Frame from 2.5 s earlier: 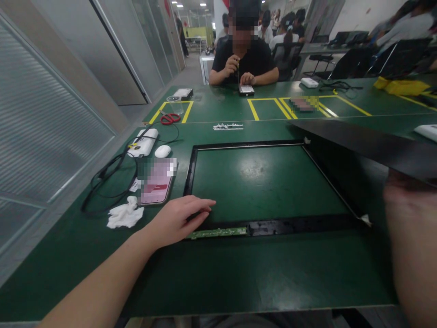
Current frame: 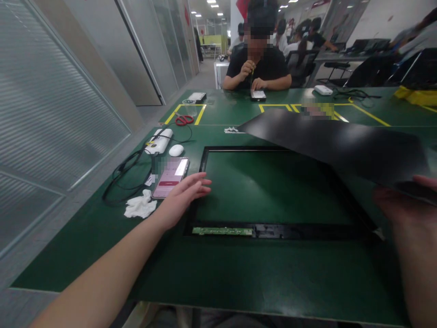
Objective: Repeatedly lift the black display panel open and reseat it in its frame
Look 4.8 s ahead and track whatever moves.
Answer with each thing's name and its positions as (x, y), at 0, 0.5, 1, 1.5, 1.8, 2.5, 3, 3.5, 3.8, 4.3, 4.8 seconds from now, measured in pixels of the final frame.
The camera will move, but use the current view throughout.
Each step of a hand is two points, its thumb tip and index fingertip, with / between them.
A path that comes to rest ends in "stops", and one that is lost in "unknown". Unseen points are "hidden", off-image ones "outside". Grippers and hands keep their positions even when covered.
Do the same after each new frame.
black display panel: (341, 141) (285, 167) (262, 173) (259, 175) (259, 177) (265, 182) stops
left hand: (204, 181)/(207, 176) (195, 182)/(200, 168) (196, 180)/(201, 170) (200, 184)/(201, 170) (206, 189)/(203, 175) (213, 194)/(212, 180) (215, 199)/(214, 183) (214, 202)/(214, 179) (213, 204)/(214, 181) (214, 198)/(213, 176) (210, 189)/(210, 173)
right hand: (409, 171)/(402, 165) (374, 177)/(351, 169) (341, 184)/(343, 168) (346, 183)/(351, 166) (344, 183)/(349, 166) (344, 183)/(346, 173) (344, 183)/(343, 179) (340, 186)/(337, 185) (341, 186)/(338, 186) (343, 185)/(338, 186) (342, 190)/(338, 189)

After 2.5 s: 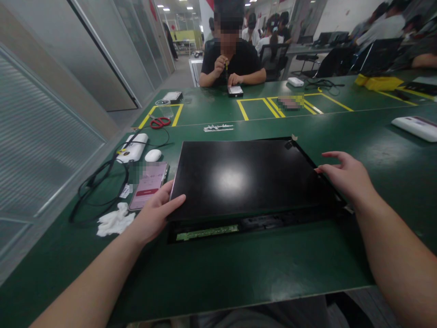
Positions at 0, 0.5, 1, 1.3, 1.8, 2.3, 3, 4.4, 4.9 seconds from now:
left hand: (192, 197)/(192, 182) (195, 202)/(194, 185) (195, 205)/(194, 181) (194, 207)/(194, 183) (194, 201)/(193, 178) (189, 192)/(190, 175) stops
right hand: (318, 168)/(319, 158) (318, 168)/(318, 164) (315, 171)/(313, 170) (316, 170)/(313, 171) (318, 170)/(314, 171) (317, 174)/(314, 174) (320, 174)/(317, 175) (368, 211)/(368, 199) (365, 207)/(366, 199)

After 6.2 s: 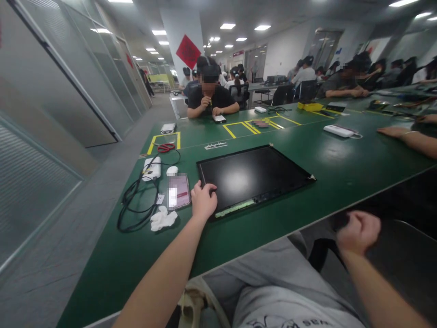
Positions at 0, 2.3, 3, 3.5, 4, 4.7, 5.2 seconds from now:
black display panel: (250, 175) (250, 175) (250, 175) (250, 175) (250, 175) (258, 173) (258, 172)
left hand: (211, 194)/(214, 189) (215, 193)/(217, 190) (214, 192)/(218, 190) (212, 193)/(215, 190) (209, 193)/(209, 187) (206, 192)/(205, 182) (205, 191)/(204, 179)

